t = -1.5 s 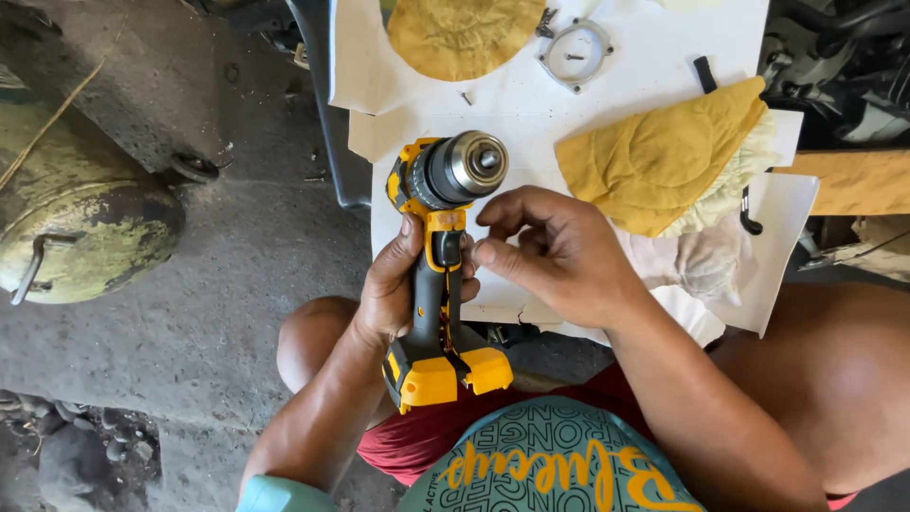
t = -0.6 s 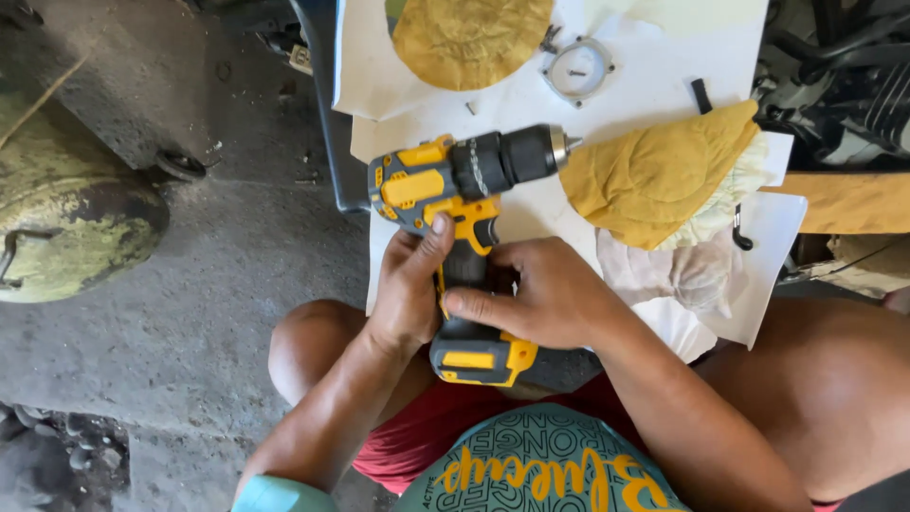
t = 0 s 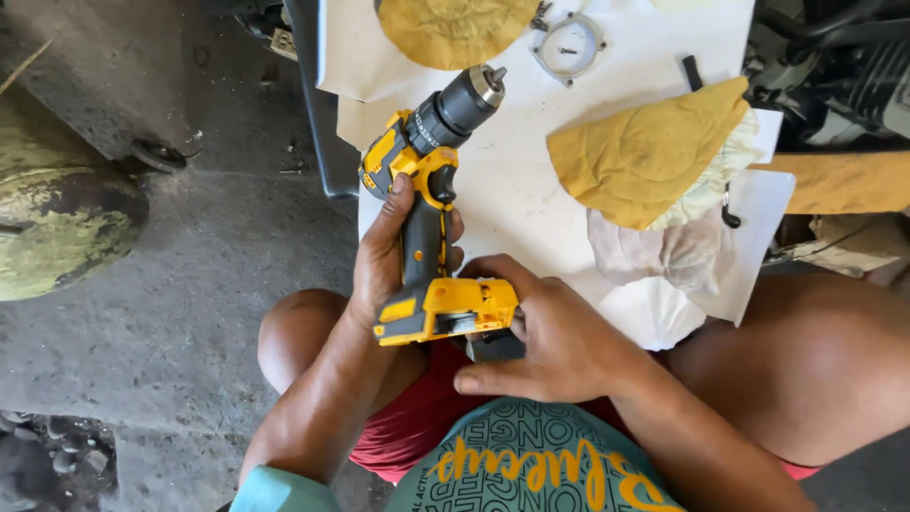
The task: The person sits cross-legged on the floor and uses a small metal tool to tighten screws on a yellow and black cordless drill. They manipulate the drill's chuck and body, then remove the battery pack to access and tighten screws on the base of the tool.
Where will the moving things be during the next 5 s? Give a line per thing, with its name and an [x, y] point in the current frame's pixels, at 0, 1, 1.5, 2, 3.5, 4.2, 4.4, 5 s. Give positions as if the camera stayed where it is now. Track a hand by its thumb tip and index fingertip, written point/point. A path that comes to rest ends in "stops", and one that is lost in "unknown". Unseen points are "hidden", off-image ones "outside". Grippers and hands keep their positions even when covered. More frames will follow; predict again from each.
yellow and black cordless drill: [427, 220] [459, 225] [461, 217] [454, 222] [391, 241] [475, 208] [500, 191] [545, 166]
small thin metal tool: hidden [562, 348] [556, 327] [544, 362] hidden hidden hidden hidden
left hand: [406, 171]/[442, 193] [486, 215]/[493, 260] [500, 233]/[509, 256] [495, 234]/[510, 262] [366, 201]/[420, 233] [453, 196]/[503, 199] [503, 188]/[513, 213] [597, 213]/[600, 174]
right hand: [460, 374]/[461, 279] [569, 242]/[501, 309] [520, 262]/[541, 289] [534, 270]/[504, 300] [386, 260]/[409, 209] [556, 246]/[562, 179] [616, 229]/[616, 158] [681, 245]/[730, 108]

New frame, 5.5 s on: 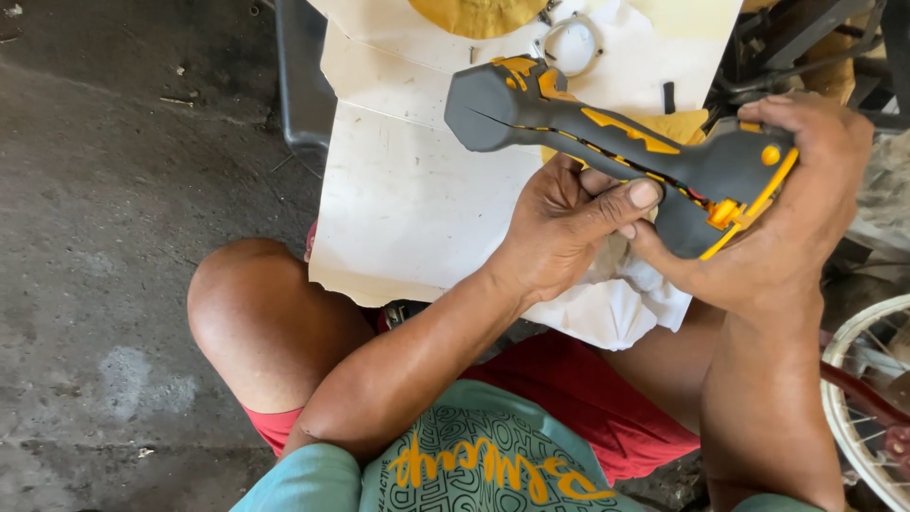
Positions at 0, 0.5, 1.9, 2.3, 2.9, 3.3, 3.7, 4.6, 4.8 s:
yellow and black cordless drill: [597, 142] [597, 141] [443, 183] [420, 164] [408, 173] [394, 174] [398, 177] stops
small thin metal tool: hidden hidden [539, 221] [524, 225] [481, 215] [469, 215] hidden hidden hidden
left hand: [651, 191]/[650, 157] [636, 192]/[640, 172] [458, 259]/[408, 208] [414, 234]/[404, 213] [375, 229]/[404, 215] [358, 222]/[386, 220] [363, 228]/[384, 224] [376, 225]/[410, 218] [372, 230]/[397, 225]
right hand: [633, 201]/[767, 113] [628, 209]/[759, 113] [558, 227]/[547, 222] [540, 236]/[531, 225] [498, 213]/[489, 201] [486, 210]/[474, 208] [463, 213]/[456, 211] [444, 210]/[433, 194] [451, 209]/[440, 197]

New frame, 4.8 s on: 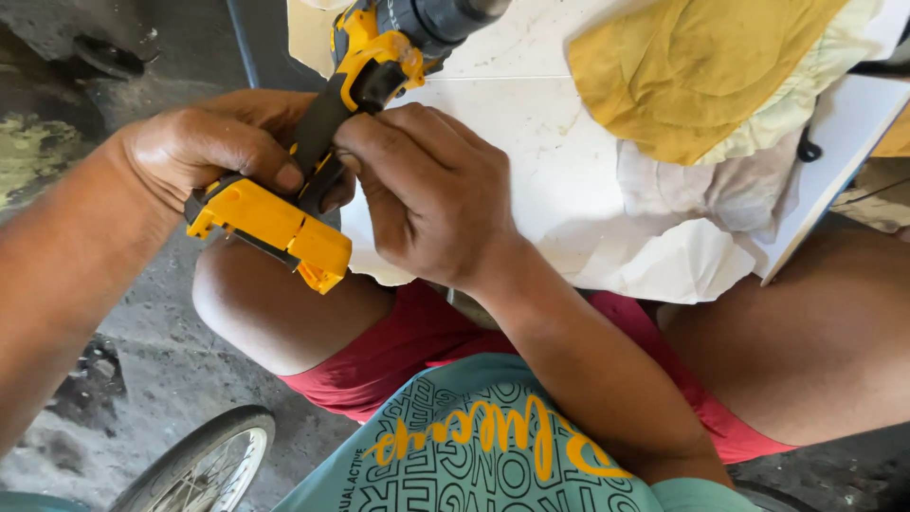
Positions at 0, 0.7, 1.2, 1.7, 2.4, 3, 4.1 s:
yellow and black cordless drill: [333, 108] [346, 123] [345, 121] [351, 119] [340, 115] [341, 114] [375, 127]
small thin metal tool: hidden [352, 171] [335, 174] hidden hidden [342, 165] [443, 111]
left hand: [290, 181]/[346, 172] [303, 183]/[355, 175] [306, 181]/[357, 172] [311, 180]/[365, 168] [299, 179]/[346, 181] [303, 167]/[360, 165] [362, 160]/[386, 168]
right hand: [363, 146]/[342, 132] [383, 170]/[367, 168] [367, 185]/[350, 171] [360, 186]/[333, 180] [381, 144]/[350, 142] [368, 187]/[359, 168] [487, 111]/[467, 102]

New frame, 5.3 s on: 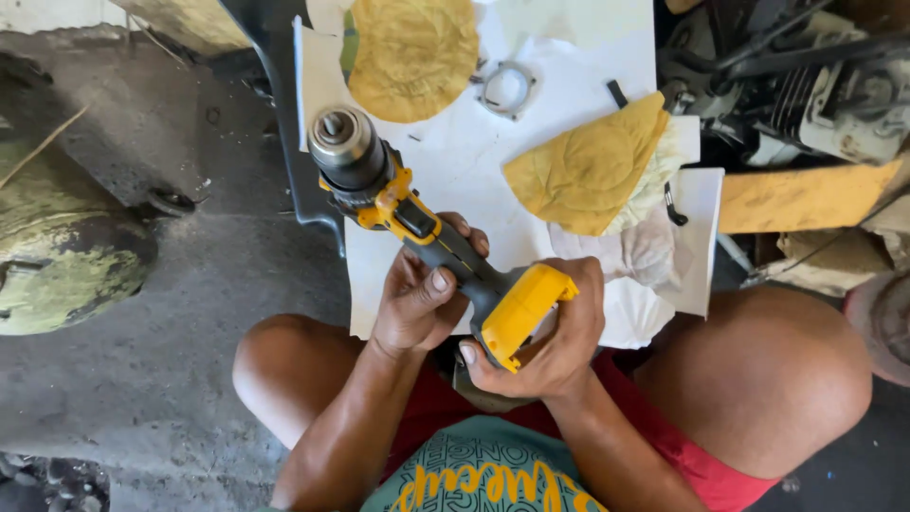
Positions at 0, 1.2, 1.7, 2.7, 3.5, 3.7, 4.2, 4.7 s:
yellow and black cordless drill: [434, 242] [411, 279] [437, 269] [434, 278] [433, 238] [426, 238] [429, 256] [445, 260]
left hand: [446, 273]/[463, 229] [381, 273]/[447, 285] [425, 267]/[450, 251] [428, 229]/[462, 214] [425, 218]/[444, 190] [432, 226]/[433, 192] [437, 239]/[424, 196] [434, 228]/[463, 216]
right hand: [470, 344]/[536, 276] [462, 356]/[536, 322] [413, 300]/[450, 287] [407, 286]/[463, 290] [549, 190]/[543, 178] [511, 206]/[509, 203] [473, 248]/[505, 231] [525, 234]/[499, 240]

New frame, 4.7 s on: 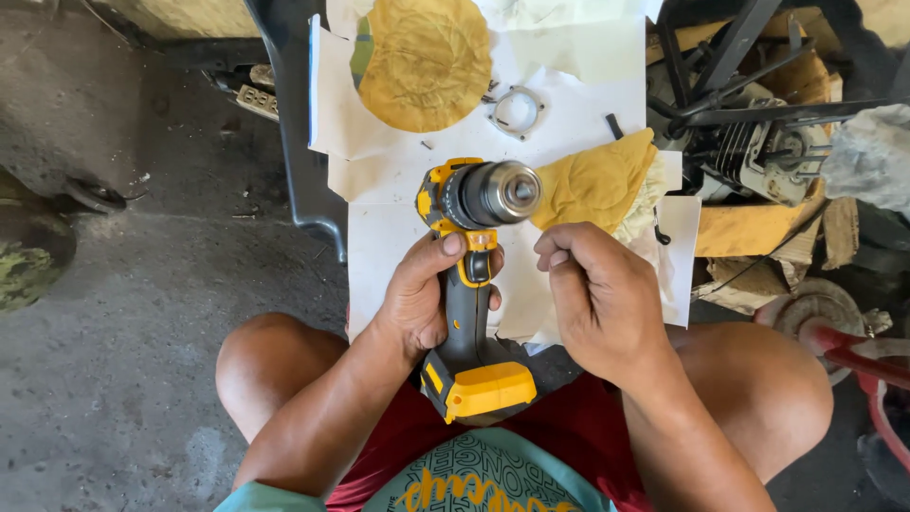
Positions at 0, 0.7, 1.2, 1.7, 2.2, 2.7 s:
yellow and black cordless drill: [469, 273] [452, 251] [453, 243] [462, 242] [458, 241] [442, 240]
left hand: [465, 240]/[484, 231] [450, 205]/[467, 233] [485, 244]/[429, 193] [488, 253]/[432, 199] [487, 245]/[454, 218] [485, 241]/[461, 204]
right hand: [566, 248]/[540, 254] [549, 223]/[525, 217] [531, 231]/[572, 226] [522, 224]/[543, 233] [524, 209]/[541, 233] [562, 209]/[562, 206]

